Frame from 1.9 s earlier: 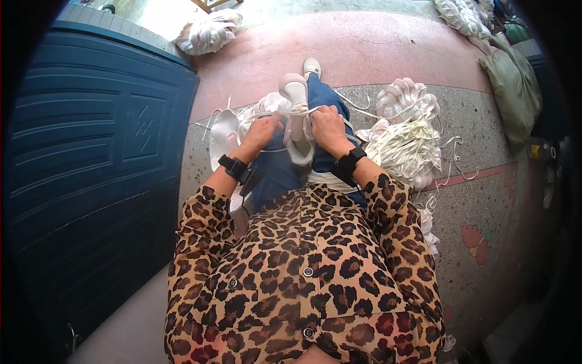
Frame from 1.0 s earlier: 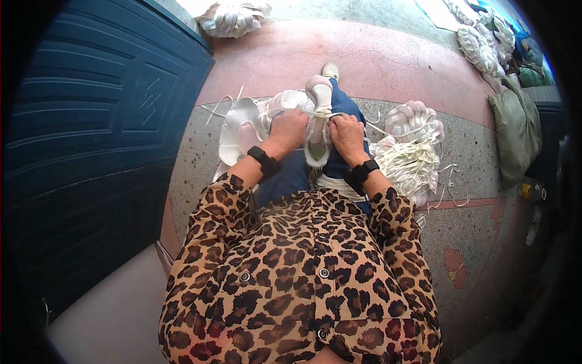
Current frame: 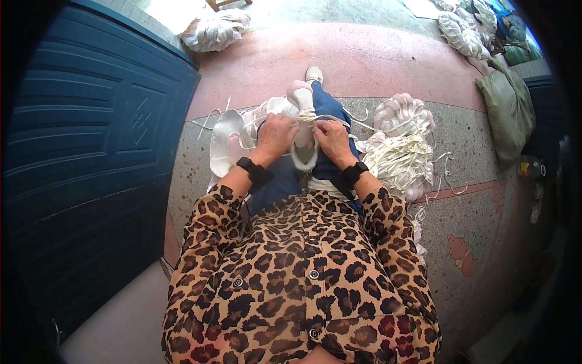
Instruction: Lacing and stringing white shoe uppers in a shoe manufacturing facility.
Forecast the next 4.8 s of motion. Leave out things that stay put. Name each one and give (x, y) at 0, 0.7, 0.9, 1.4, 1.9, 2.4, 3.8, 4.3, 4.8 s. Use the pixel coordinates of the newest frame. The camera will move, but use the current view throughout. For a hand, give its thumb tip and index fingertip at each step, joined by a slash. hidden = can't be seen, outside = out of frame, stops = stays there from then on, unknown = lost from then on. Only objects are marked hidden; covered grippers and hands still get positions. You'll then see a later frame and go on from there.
flat white shoelace: (306, 117) (356, 113) (370, 118) (310, 118) (310, 119) (319, 124) (340, 132) (292, 117) (311, 122)
left hand: (296, 130)/(294, 124) (303, 106)/(310, 97) (306, 105)/(313, 97) (288, 112)/(289, 106) (289, 118)/(287, 115) (272, 115)/(274, 111) (311, 121)/(309, 125) (179, 73)/(184, 75) (289, 128)/(291, 133)
right hand: (317, 130)/(318, 127) (489, 98)/(485, 89) (543, 132)/(539, 122) (313, 127)/(312, 133) (298, 134)/(301, 133) (409, 112)/(408, 120) (488, 126)/(478, 116) (310, 142)/(307, 144) (312, 141)/(308, 143)

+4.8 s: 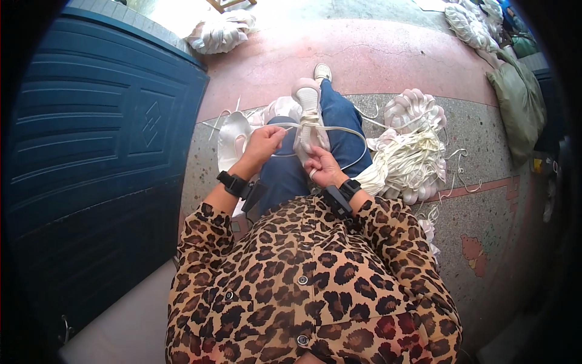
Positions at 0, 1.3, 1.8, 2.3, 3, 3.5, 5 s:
left hand: (285, 133)/(288, 137) (305, 149)/(310, 158) (298, 149)/(303, 162) (298, 150)/(300, 163) (294, 151)/(298, 162) (300, 133)/(299, 132) (260, 120)/(261, 125)
right hand: (311, 144)/(308, 145) (326, 139)/(330, 138) (325, 137)/(324, 138) (311, 136)/(313, 136) (315, 136)/(316, 136) (309, 135)/(308, 137) (329, 128)/(328, 115)

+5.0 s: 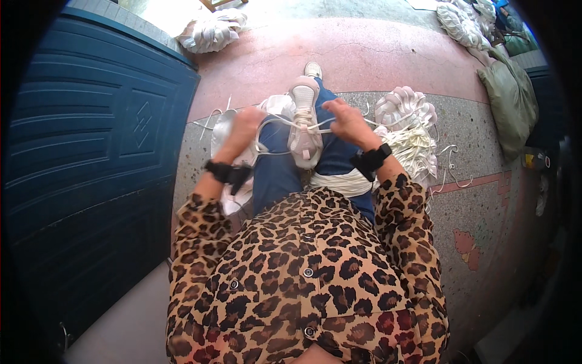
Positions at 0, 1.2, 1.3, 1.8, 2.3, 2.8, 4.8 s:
white and pink shoe upper: (305, 124) (306, 123) (305, 123) (306, 123) (306, 92) (306, 117) (304, 122)
flat white shoelace: (304, 125) (310, 115) (310, 114) (306, 101) (239, 96) (308, 118) (304, 118)
left hand: (257, 114)/(257, 119) (280, 131)/(282, 132) (288, 134)/(289, 133) (295, 127)/(293, 129) (306, 128)/(309, 131) (303, 128)/(299, 129) (294, 129)/(291, 135)
right hand: (325, 122)/(325, 109) (331, 67)/(323, 79) (334, 64)/(325, 76) (302, 68)/(300, 78) (228, 115)/(243, 114) (314, 136)/(321, 131) (310, 132)/(315, 119)

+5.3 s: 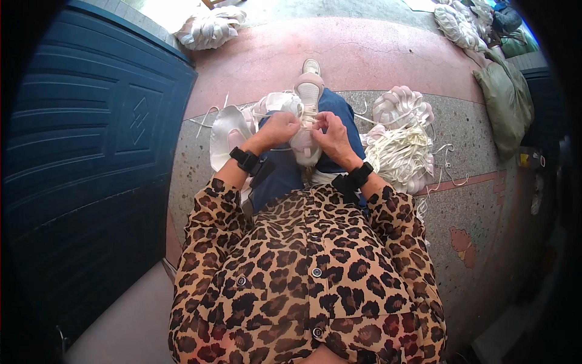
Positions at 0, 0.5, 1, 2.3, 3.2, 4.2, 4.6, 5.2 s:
flat white shoelace: (307, 116) (308, 116) (307, 117) (311, 116) (320, 126) (306, 118) (306, 117) (313, 114)
left hand: (297, 126)/(295, 130) (297, 127)/(296, 128) (302, 126)/(299, 129) (305, 118)/(303, 126) (282, 101)/(286, 105) (297, 130)/(295, 124) (288, 126)/(283, 129) (247, 94)/(251, 106)
right hand: (315, 131)/(317, 120) (314, 132)/(317, 120) (316, 134)/(317, 122) (317, 124)/(320, 117) (384, 133)/(385, 129) (320, 138)/(320, 126) (321, 137)/(323, 131) (384, 87)/(377, 81)

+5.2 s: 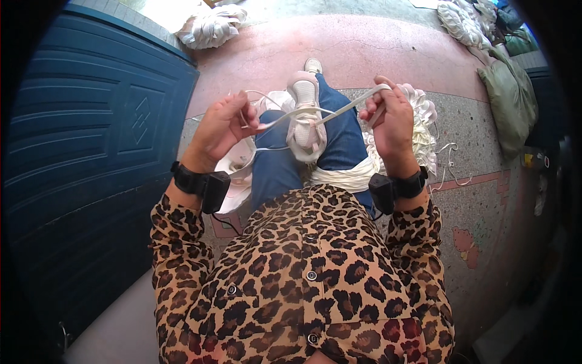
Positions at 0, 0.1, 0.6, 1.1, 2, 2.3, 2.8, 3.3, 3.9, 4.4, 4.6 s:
left hand: (242, 95)/(247, 108) (245, 112)/(249, 122) (284, 146)/(278, 140) (191, 92)/(200, 92) (286, 129)/(287, 130) (284, 131)/(284, 134) (285, 132)/(284, 131) (286, 129)/(286, 130) (297, 139)/(287, 134) (290, 132)/(289, 129) (290, 132)/(288, 128)
right hand: (382, 87)/(375, 80) (386, 95)/(380, 94) (357, 131)/(362, 123) (393, 120)/(391, 117) (326, 144)/(324, 144) (329, 136)/(329, 138) (327, 125)/(329, 124) (320, 129)/(322, 126) (316, 134)/(322, 131) (322, 130)/(319, 125) (317, 128)/(316, 126)

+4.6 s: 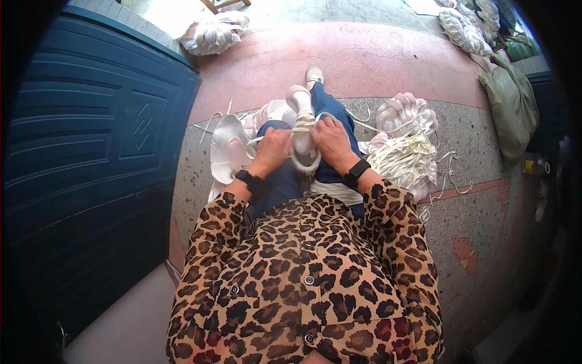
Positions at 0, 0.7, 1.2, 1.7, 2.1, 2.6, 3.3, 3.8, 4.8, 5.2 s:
flat white shoelace: (305, 126) (327, 130) (308, 129) (307, 128) (306, 138) (327, 139) (338, 111) (300, 134) (302, 130) (304, 130)
left hand: (292, 140)/(291, 137) (292, 143)/(292, 135) (286, 136)/(289, 130) (272, 134)/(272, 128) (272, 134)/(275, 126) (293, 138)/(293, 134) (311, 128)/(317, 126) (217, 105)/(221, 107) (283, 147)/(283, 146) (284, 146)/(284, 148)
right hand: (319, 138)/(318, 135) (478, 108)/(470, 102) (304, 144)/(299, 149) (303, 145)/(302, 146) (318, 156)/(319, 156) (426, 142)/(411, 142) (394, 85)/(374, 82) (340, 147)/(335, 143) (320, 147)/(319, 142) (319, 147)/(318, 143)

